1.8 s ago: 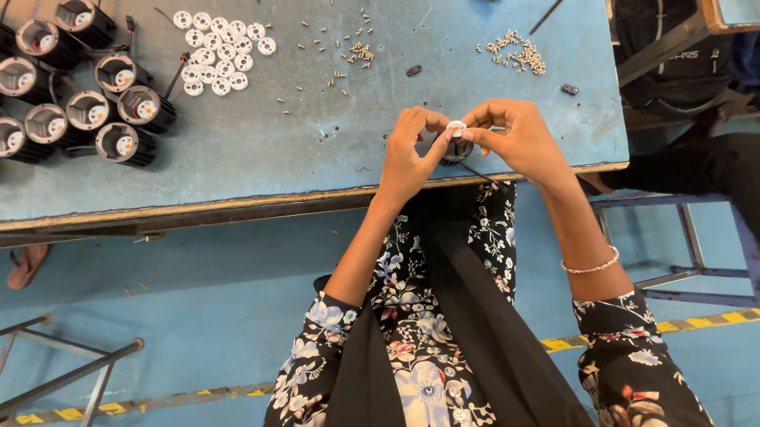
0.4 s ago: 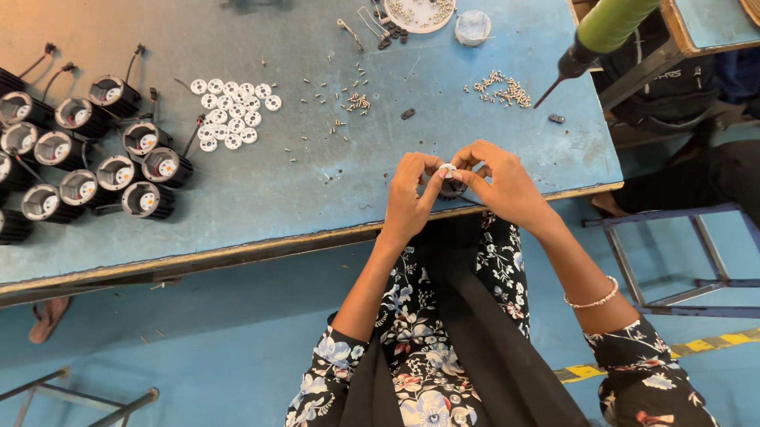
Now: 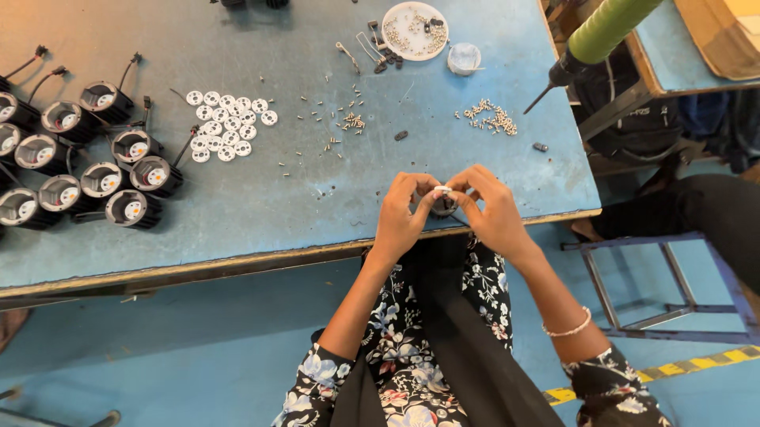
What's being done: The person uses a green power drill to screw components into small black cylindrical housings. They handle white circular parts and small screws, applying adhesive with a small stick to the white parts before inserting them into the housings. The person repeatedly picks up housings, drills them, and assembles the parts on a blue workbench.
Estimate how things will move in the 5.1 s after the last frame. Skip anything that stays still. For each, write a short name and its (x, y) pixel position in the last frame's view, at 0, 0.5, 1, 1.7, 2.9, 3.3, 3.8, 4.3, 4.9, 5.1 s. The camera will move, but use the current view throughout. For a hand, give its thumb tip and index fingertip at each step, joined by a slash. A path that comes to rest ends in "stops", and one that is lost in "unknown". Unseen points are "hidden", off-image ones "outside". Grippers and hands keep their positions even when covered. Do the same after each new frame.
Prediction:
white circular LED disc: (443, 190) (442, 198) (439, 193) (448, 194) (458, 195) stops
small adhesive stick with yellow handle: hidden hidden hidden hidden hidden (489, 65) (488, 56) (486, 50) (489, 45) (483, 44)
left hand: (438, 192)/(432, 184) (436, 201)/(424, 173) (434, 196)/(424, 178) (440, 201)/(438, 191) (446, 202)/(445, 192) stops
right hand: (451, 193)/(450, 188) (458, 208)/(448, 199) (447, 200)/(445, 188) (449, 226)/(456, 189) (609, 39)/(621, 30) (494, 71)/(497, 59) (493, 58)/(494, 57) (493, 48)/(494, 49) (496, 41)/(500, 41) (494, 47)/(493, 48)

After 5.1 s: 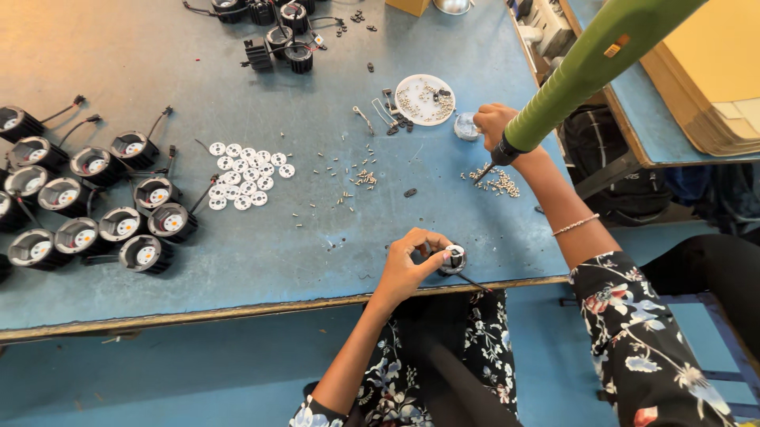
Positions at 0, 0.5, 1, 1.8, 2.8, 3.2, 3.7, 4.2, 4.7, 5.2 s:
small adhesive stick with yellow handle: (474, 123) (489, 125) (490, 132) (491, 137) (474, 258) (470, 256) stops
right hand: (483, 126)/(482, 127) (500, 122)/(501, 126) (498, 129)/(498, 133) (505, 140)/(500, 143) (498, 270)/(495, 259) (484, 268)/(485, 261) (481, 269)/(480, 264) (479, 268)/(478, 265) (483, 268)/(476, 262) (487, 273)/(475, 263)

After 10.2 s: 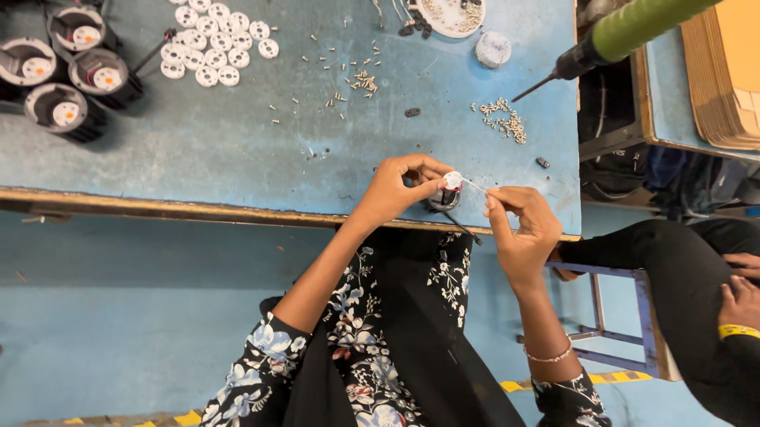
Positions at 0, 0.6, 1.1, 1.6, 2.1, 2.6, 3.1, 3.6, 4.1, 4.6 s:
white circular LED disc: (452, 180) (444, 177) (438, 173) (434, 177) (437, 182) (437, 185) (441, 185) (438, 183) (435, 185) (431, 184)
small adhesive stick with yellow handle: (476, 186) (493, 179) (504, 146) (517, 112) (529, 75) (529, 75) hidden hidden hidden hidden
left hand: (438, 185)/(447, 173) (432, 180)/(438, 167) (426, 177)/(432, 165) (423, 181)/(429, 168) (422, 183)/(428, 171) (422, 184)/(430, 171) (429, 192)/(436, 183) (427, 190)/(430, 183) (425, 188)/(427, 181) (419, 186)/(420, 182)
right hand: (491, 199)/(493, 191) (518, 193)/(510, 188) (582, 80)/(576, 81) (552, 89)/(550, 85) (455, 193)/(449, 179) (450, 193)/(443, 182) (454, 191)/(452, 183) (445, 193)/(449, 184) (441, 191)/(443, 186) (438, 189)/(439, 189)

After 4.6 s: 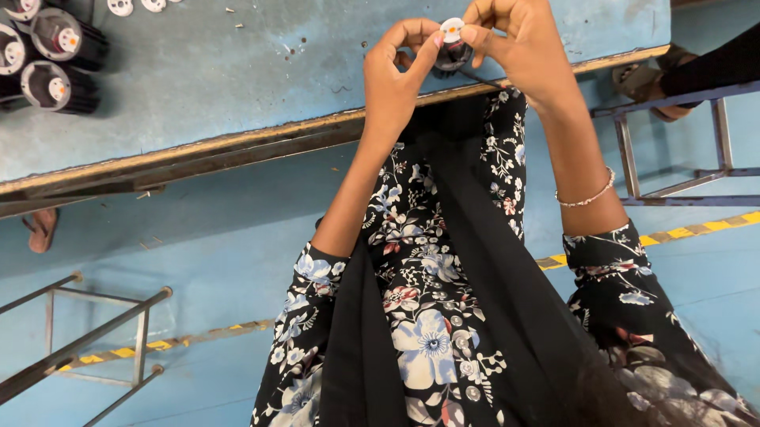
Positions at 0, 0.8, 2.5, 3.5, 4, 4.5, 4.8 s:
white circular LED disc: (452, 30) (449, 46) (450, 71) (440, 119) (425, 87) (428, 84) (421, 80)
black cylindrical housing: (450, 55) (450, 55) (450, 74) (444, 124) (428, 87) (431, 84) (424, 78)
left hand: (438, 39)/(439, 34) (457, 83)/(424, 32) (450, 101)/(444, 72) (454, 152)/(435, 115) (441, 120)/(422, 89) (447, 112)/(435, 82) (439, 109)/(420, 78)
right hand: (462, 31)/(466, 30) (459, 45)/(467, 49) (462, 53)/(473, 56) (469, 137)/(480, 130) (477, 79)/(472, 70) (471, 34)/(466, 33) (467, 30)/(462, 28)

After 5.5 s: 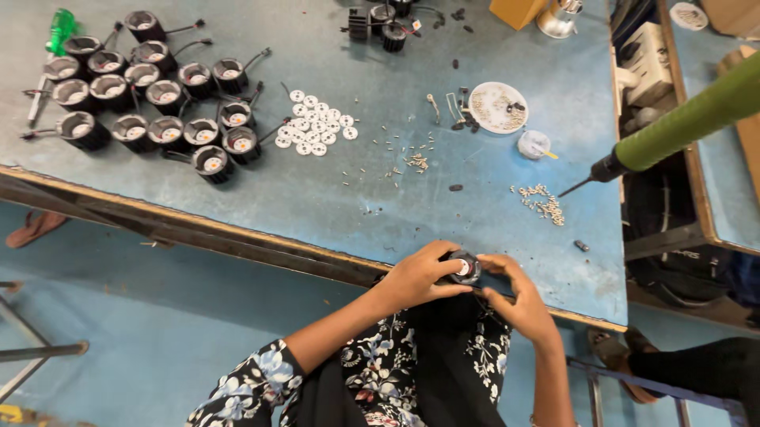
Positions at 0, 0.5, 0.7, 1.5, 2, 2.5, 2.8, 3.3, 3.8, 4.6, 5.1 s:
white circular LED disc: (461, 268) (469, 266) (468, 270) (465, 279) (462, 279) (464, 277) (464, 278) (472, 272) (478, 274) (480, 259) (481, 260)
black cylindrical housing: (463, 269) (470, 268) (469, 272) (466, 282) (463, 285) (465, 284) (466, 284) (475, 275) (481, 275) (483, 260) (485, 261)
left hand: (465, 291)/(462, 267) (472, 290)/(468, 261) (469, 292)/(465, 264) (462, 301)/(465, 274) (460, 302)/(461, 274) (461, 295)/(460, 273) (461, 297)/(460, 273) (473, 293)/(470, 268) (480, 299)/(479, 272) (480, 283)/(477, 259) (483, 283)/(478, 260)
right hand: (484, 290)/(482, 259) (474, 291)/(482, 257) (473, 292)/(479, 260) (471, 301)/(477, 270) (469, 306)/(473, 274) (469, 306)/(473, 272) (470, 308)/(474, 273) (502, 273)/(503, 255) (563, 216)/(567, 215) (572, 194)/(569, 191) (555, 193)/(553, 191)

